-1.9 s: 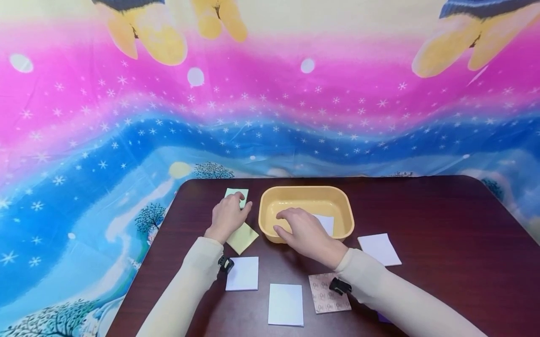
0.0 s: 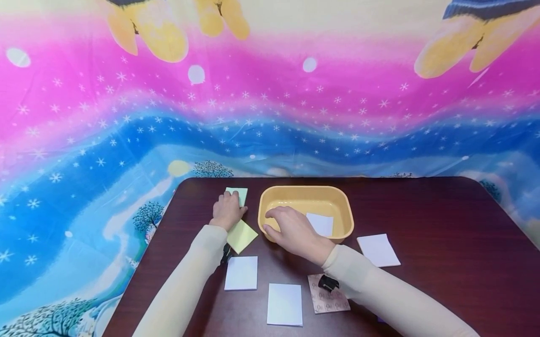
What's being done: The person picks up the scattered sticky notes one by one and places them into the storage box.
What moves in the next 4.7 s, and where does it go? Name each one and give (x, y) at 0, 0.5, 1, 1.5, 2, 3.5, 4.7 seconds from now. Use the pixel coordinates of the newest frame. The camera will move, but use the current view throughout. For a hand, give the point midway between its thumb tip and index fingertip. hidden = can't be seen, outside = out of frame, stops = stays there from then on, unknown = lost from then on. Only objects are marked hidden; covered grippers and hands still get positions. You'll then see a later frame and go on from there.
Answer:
light green sticky note pad: (236, 196) (236, 195) (237, 195) (236, 194) (237, 189) (237, 185) (240, 181)
left hand: (245, 202) (243, 202) (243, 205) (242, 204) (238, 199) (234, 193) (236, 187)

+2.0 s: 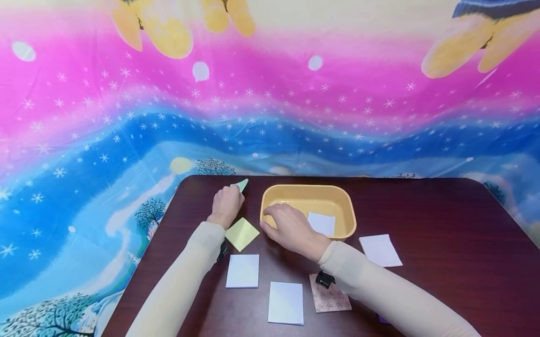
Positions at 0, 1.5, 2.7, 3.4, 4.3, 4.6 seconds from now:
light green sticky note pad: (240, 187) (240, 183) (243, 179) (247, 178) (253, 176) (256, 176)
left hand: (240, 197) (237, 191) (239, 186) (242, 184) (248, 183) (250, 182)
right hand: (264, 220) (265, 219) (266, 213) (267, 209) (269, 204) (270, 201)

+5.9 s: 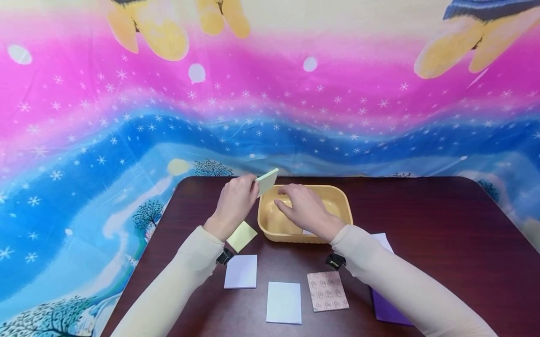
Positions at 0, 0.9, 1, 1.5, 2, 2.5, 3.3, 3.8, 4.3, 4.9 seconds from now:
light green sticky note pad: (267, 182) (275, 188) (275, 189) (282, 196) (284, 204) (285, 209) (287, 209) (288, 208) (289, 213) (289, 213)
left hand: (259, 183) (268, 186) (269, 187) (274, 193) (278, 199) (280, 203) (277, 207) (276, 204) (280, 204) (284, 203)
right hand: (279, 198) (287, 199) (288, 199) (294, 200) (296, 202) stops

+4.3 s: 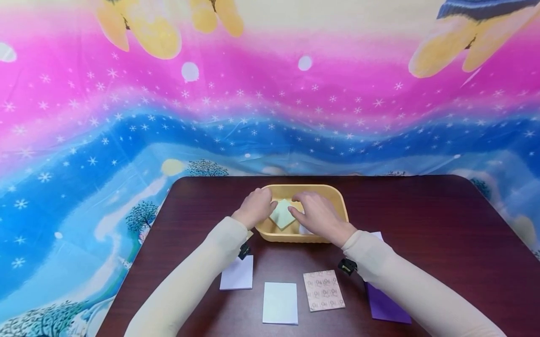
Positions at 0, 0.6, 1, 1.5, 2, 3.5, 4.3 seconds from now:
left hand: (275, 204) (279, 203) (282, 202) (285, 203) (289, 206) (304, 212) (316, 218)
right hand: (293, 205) (293, 205) (295, 206) (298, 207) (300, 209) (321, 209) (341, 211)

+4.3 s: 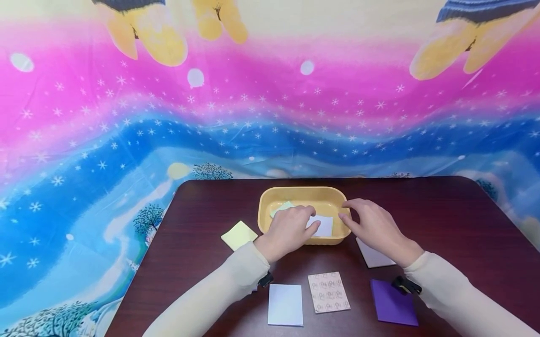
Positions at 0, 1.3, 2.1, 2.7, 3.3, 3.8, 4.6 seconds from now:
white sticky note pad with yellow edge: (375, 253) (375, 253) (375, 253) (377, 250) (380, 250) (382, 250) (380, 241)
left hand: (319, 220) (339, 234) (346, 243) (348, 247) (348, 248) (348, 249) (351, 246)
right hand: (345, 212) (369, 224) (371, 242) (373, 249) (376, 247) (380, 241) (379, 232)

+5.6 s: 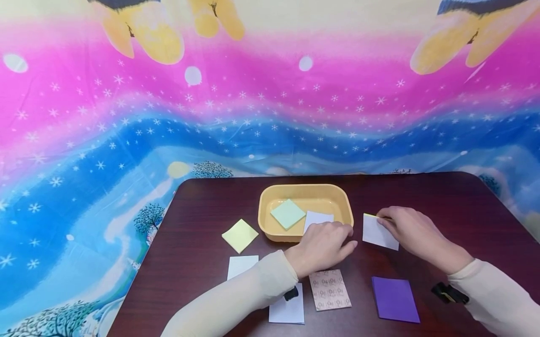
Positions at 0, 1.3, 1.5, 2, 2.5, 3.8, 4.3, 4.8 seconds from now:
white sticky note pad with yellow edge: (381, 232) (379, 223) (378, 222) (375, 220) (373, 219) (359, 214) (355, 213) (349, 211)
left hand: (355, 241) (352, 233) (352, 231) (349, 227) (344, 224) (332, 218) (329, 217) (324, 215)
right hand: (381, 222) (380, 213) (380, 212) (377, 209) (374, 208) (361, 203) (357, 203) (351, 201)

